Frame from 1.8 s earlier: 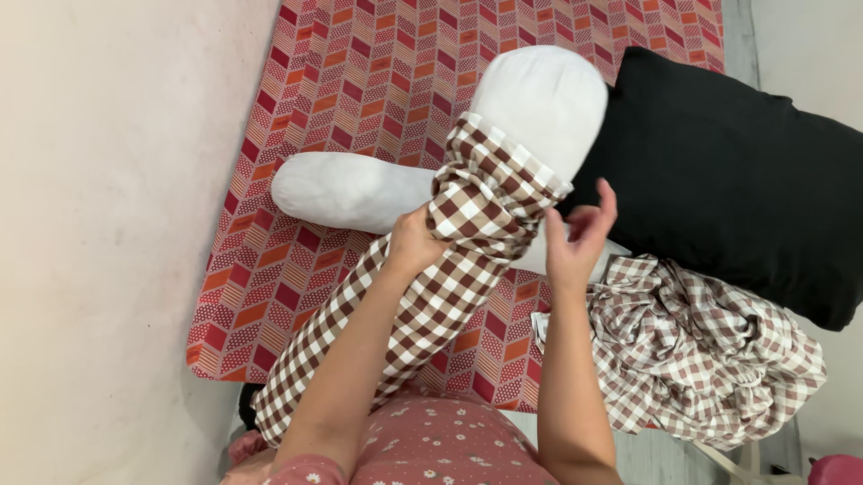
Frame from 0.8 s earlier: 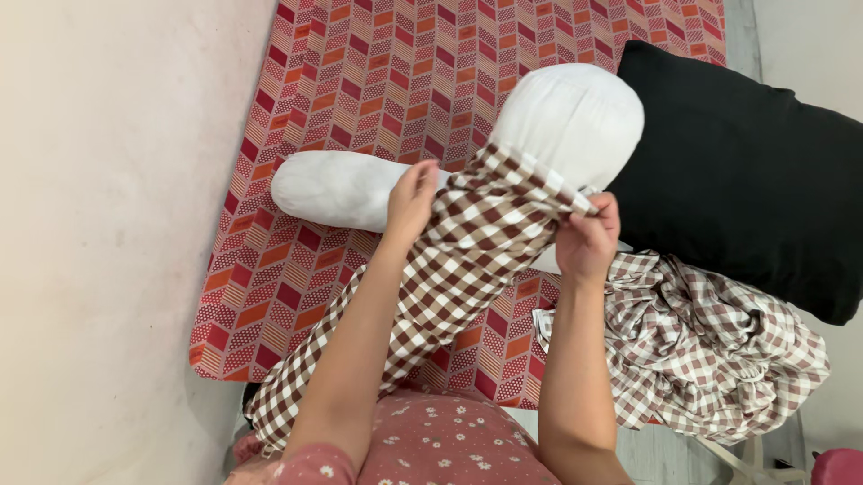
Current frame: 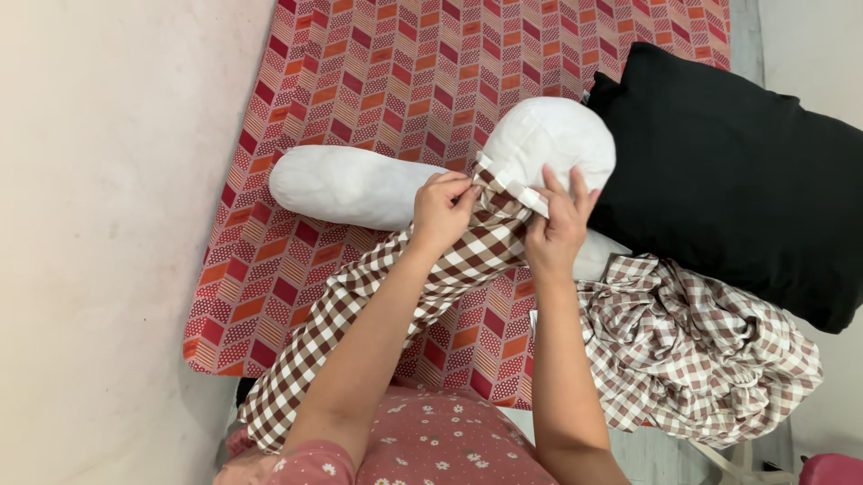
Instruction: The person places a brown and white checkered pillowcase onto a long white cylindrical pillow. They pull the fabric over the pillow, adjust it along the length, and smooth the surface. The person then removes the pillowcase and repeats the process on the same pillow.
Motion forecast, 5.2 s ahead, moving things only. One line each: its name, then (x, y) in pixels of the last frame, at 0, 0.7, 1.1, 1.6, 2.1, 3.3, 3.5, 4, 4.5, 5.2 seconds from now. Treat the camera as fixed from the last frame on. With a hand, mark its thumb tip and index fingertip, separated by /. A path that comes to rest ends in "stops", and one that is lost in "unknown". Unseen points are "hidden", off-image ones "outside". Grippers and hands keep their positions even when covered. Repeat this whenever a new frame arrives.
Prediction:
brown and white checkered pillowcase: (391, 290) (364, 280) (377, 291) (406, 291) (389, 282) (374, 287) (374, 287) (416, 293) (379, 286) (363, 283)
long white bolster pillow: (547, 145) (531, 170) (546, 162) (525, 140) (556, 135) (542, 151) (544, 154) (532, 160) (526, 166) (515, 181)
left hand: (475, 188)/(475, 179) (479, 179)/(475, 171) (497, 255)/(457, 173) (450, 201)/(440, 172) (495, 218)/(459, 166) (491, 246)/(459, 161) (496, 251)/(465, 164) (475, 181)/(470, 165) (497, 210)/(500, 200) (462, 175)/(468, 159)
right hand: (543, 209)/(531, 188) (526, 206)/(520, 198) (542, 197)/(534, 189) (523, 246)/(573, 192) (572, 190)/(567, 188) (558, 191)/(552, 192) (558, 189)/(549, 189) (581, 206)/(583, 195) (522, 222)/(534, 194) (529, 219)/(522, 215)

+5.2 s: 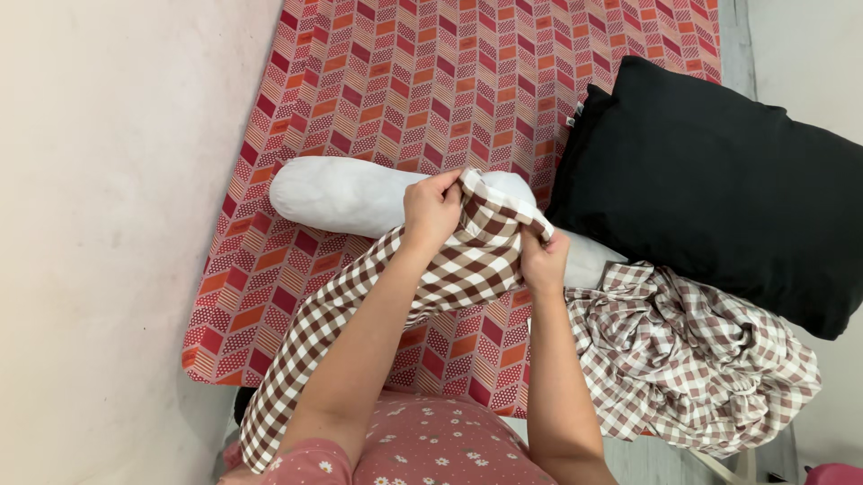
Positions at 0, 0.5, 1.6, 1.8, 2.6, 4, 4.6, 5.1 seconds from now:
brown and white checkered pillowcase: (361, 290) (365, 283) (412, 304) (419, 304) (459, 243) (405, 285) (411, 278) (417, 273)
long white bolster pillow: (510, 189) (510, 177) (412, 304) (419, 304) (459, 243) (405, 285) (411, 278) (417, 273)
left hand: (458, 183)/(463, 167) (458, 174)/(467, 159) (485, 259)/(454, 168) (484, 251)/(454, 211) (448, 238)/(408, 167) (370, 290)/(362, 278) (373, 283)/(368, 272) (380, 272)/(379, 274)
right hand: (525, 225)/(517, 221) (516, 225)/(538, 199) (554, 185)/(546, 187) (552, 181)/(552, 170) (551, 204)/(565, 188) (442, 294)/(443, 263) (470, 284)/(472, 276) (464, 290)/(463, 272)

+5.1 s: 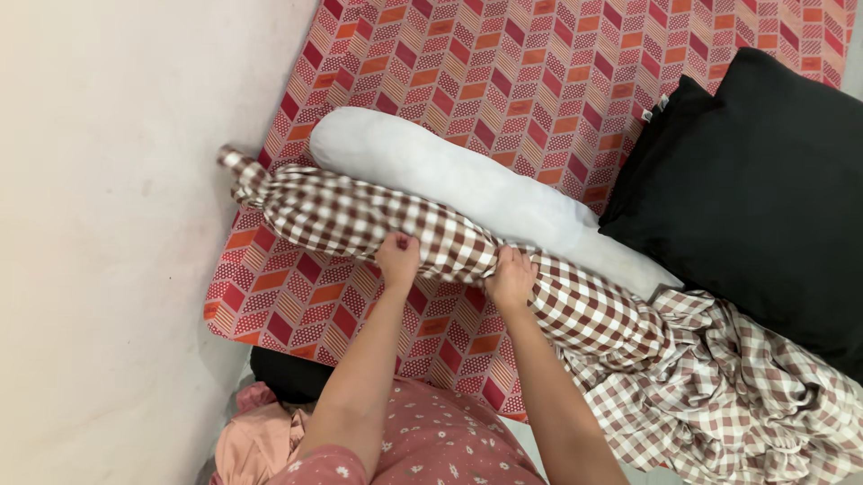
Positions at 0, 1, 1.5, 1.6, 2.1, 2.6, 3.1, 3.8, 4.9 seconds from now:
brown and white checkered pillowcase: (452, 249) (463, 241) (440, 258) (442, 259) (430, 259) (445, 256) (453, 247) (452, 248) (484, 224)
long white bolster pillow: (452, 249) (463, 241) (440, 258) (442, 259) (430, 259) (445, 256) (453, 247) (452, 248) (650, 260)
left hand: (413, 242)/(411, 244) (416, 235)/(399, 230) (403, 246)/(394, 239) (414, 246)/(399, 239) (443, 251)/(451, 234) (521, 284)/(526, 274) (532, 270)/(535, 256) (542, 260)/(540, 249) (557, 215)/(560, 213)
right hand: (498, 275)/(501, 256) (489, 298)/(495, 291) (483, 269)/(471, 256) (492, 268)/(481, 259) (524, 275)/(517, 262) (551, 286)/(551, 272) (561, 290)/(556, 277) (552, 309)/(540, 304) (629, 301)/(695, 277)

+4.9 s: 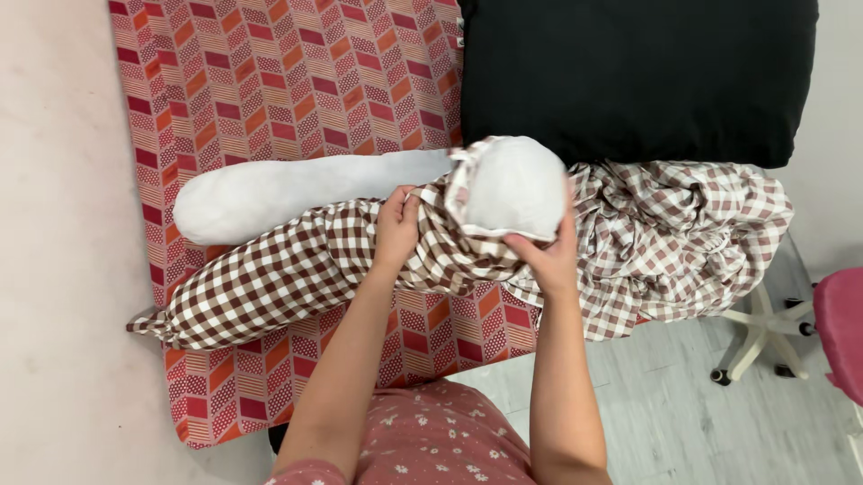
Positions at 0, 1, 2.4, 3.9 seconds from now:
brown and white checkered pillowcase: (351, 247) (325, 244) (361, 243) (353, 242)
long white bolster pillow: (512, 189) (325, 244) (361, 243) (353, 242)
left hand: (418, 195)/(422, 191) (448, 196)/(450, 200) (427, 240)/(424, 226) (459, 197)/(442, 190)
right hand: (507, 240)/(555, 182) (448, 250)/(451, 233) (567, 228)/(589, 227) (458, 254)/(476, 242)

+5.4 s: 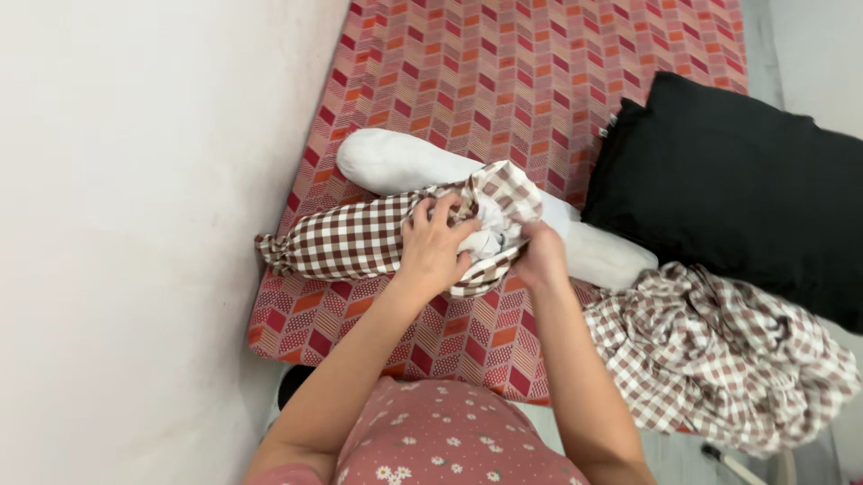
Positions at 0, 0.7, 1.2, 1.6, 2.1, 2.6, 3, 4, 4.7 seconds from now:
brown and white checkered pillowcase: (388, 236) (426, 232) (414, 236) (406, 235) (420, 235) (441, 241) (489, 235) (512, 210) (519, 215)
long white bolster pillow: (483, 237) (539, 231) (508, 234) (495, 221) (420, 235) (441, 241) (489, 235) (512, 210) (519, 215)
left hand: (465, 257)/(477, 227) (539, 244)/(532, 210) (500, 177)/(490, 180) (488, 165)/(491, 167) (480, 147)/(488, 153) (517, 218)/(507, 138) (525, 205)/(509, 170) (533, 175)/(499, 144) (515, 204)/(497, 182)
right hand: (521, 222)/(510, 205) (591, 222)/(585, 206) (509, 249)/(509, 242) (485, 236)/(484, 223) (573, 244)/(563, 233) (569, 211)/(569, 197) (689, 215)/(663, 181) (546, 222)/(567, 189) (545, 252)/(542, 219)

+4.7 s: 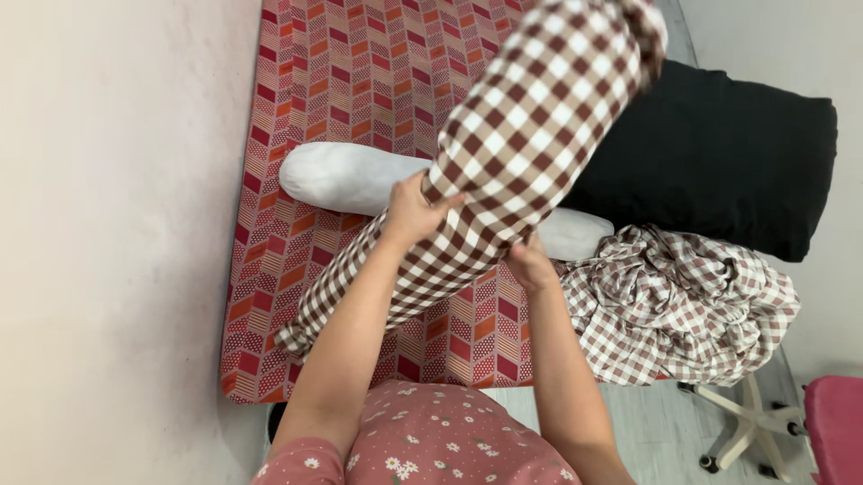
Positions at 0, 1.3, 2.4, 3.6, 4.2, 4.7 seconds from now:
brown and white checkered pillowcase: (479, 209) (482, 206) (428, 268) (432, 264) (441, 298) (442, 299)
long white bolster pillow: (479, 209) (482, 206) (428, 268) (432, 264) (441, 298) (442, 299)
left hand: (471, 201)/(451, 180) (469, 223)/(432, 164) (411, 313)/(379, 268) (393, 281)/(401, 241) (423, 301)/(422, 266) (415, 307)/(413, 284)
right hand: (510, 241)/(504, 208) (501, 217)/(488, 207) (460, 265)/(509, 262) (472, 285)/(485, 257) (464, 314)/(464, 286) (484, 306)/(477, 286)

